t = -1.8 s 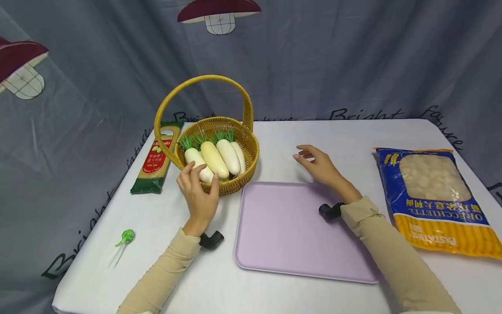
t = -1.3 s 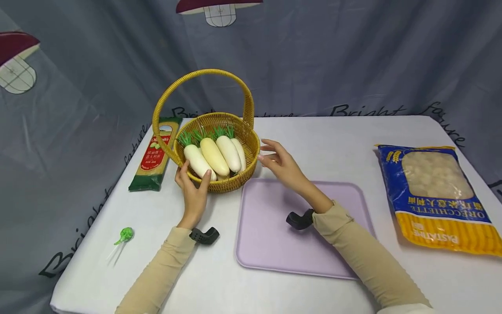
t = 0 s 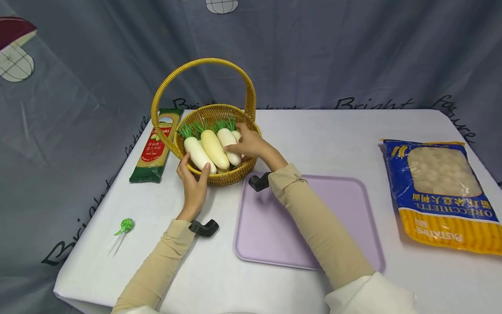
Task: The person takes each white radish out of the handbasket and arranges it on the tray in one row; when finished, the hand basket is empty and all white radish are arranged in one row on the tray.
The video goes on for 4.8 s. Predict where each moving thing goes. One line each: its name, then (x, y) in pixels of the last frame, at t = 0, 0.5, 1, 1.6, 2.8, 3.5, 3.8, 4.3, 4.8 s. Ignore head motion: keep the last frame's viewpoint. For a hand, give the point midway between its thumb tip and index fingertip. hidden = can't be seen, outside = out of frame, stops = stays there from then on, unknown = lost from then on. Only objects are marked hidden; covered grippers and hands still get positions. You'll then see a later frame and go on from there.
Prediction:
white radish with green top: (229, 146) (230, 146) (233, 146) (238, 142) (250, 208) (250, 221) stops
right hand: (235, 135) (230, 139) (236, 138) (245, 135) (256, 206) (252, 219) (250, 219) (255, 214) (260, 205)

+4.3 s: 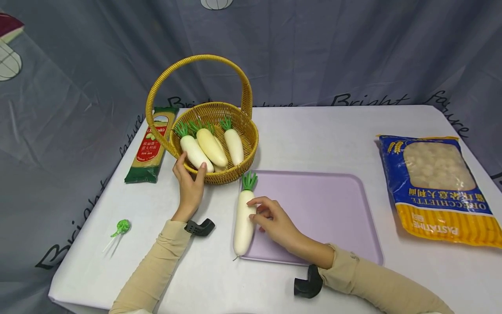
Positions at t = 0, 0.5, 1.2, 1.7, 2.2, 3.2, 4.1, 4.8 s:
right hand: (253, 212) (258, 204) (255, 158) (238, 127) (230, 127) (221, 141) (215, 143) (220, 136)

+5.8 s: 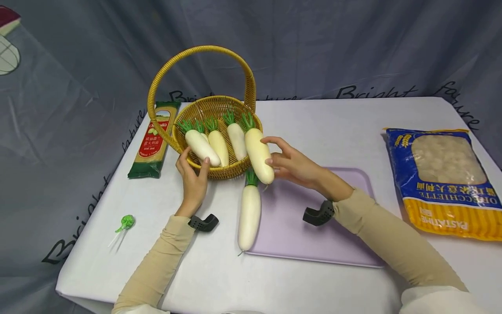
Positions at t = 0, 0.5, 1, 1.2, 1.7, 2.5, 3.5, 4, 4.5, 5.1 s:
yellowish radish with green top: (259, 156) (280, 200) (275, 212) (274, 214) stops
right hand: (269, 152) (289, 200) (281, 213) (279, 217) (278, 225) (280, 218) (234, 140) (218, 129) (215, 135) (213, 142)

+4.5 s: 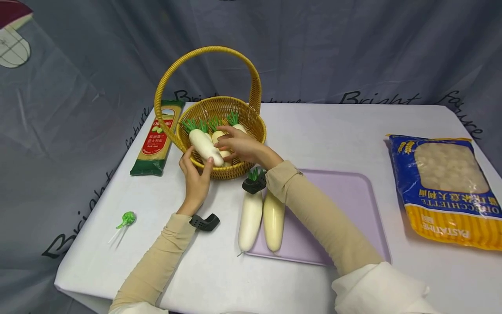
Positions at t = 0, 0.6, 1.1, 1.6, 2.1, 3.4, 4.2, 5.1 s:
white radish with green top: (206, 147) (204, 147) (205, 147) (206, 147) (206, 147) (259, 139) (305, 203) (295, 219)
right hand: (219, 135) (217, 142) (215, 143) (215, 146) (216, 145) (277, 140) (324, 210) (312, 227)

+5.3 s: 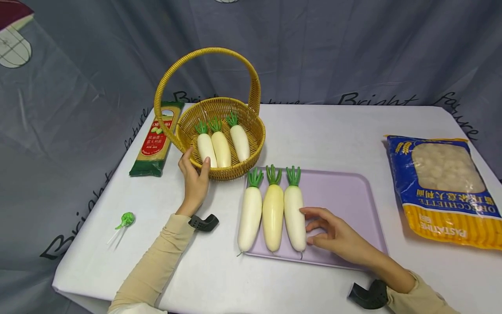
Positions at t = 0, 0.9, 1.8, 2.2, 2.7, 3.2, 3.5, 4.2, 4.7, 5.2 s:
white radish with green top: (240, 142) (240, 142) (240, 142) (240, 142) (239, 143) (238, 143) (237, 144) (234, 143) (232, 137) (235, 130)
right hand: (311, 226) (295, 183) (252, 124) (242, 122) (245, 126) (246, 129) (245, 130) (234, 134) (234, 128) (241, 122)

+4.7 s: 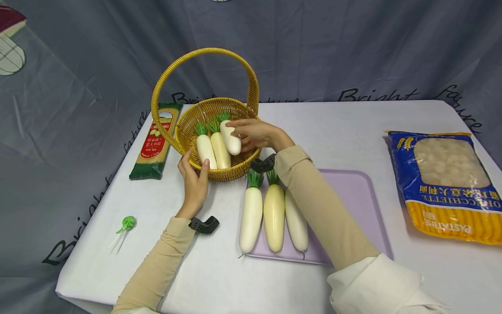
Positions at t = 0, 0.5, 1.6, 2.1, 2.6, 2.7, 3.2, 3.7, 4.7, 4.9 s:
white radish with green top: (231, 138) (233, 131) (308, 164) (330, 211) (323, 216) (322, 216) (317, 217) stops
right hand: (232, 128) (240, 122) (318, 157) (338, 205) (329, 211) (328, 211) (330, 208) (331, 191) (268, 130) (253, 127)

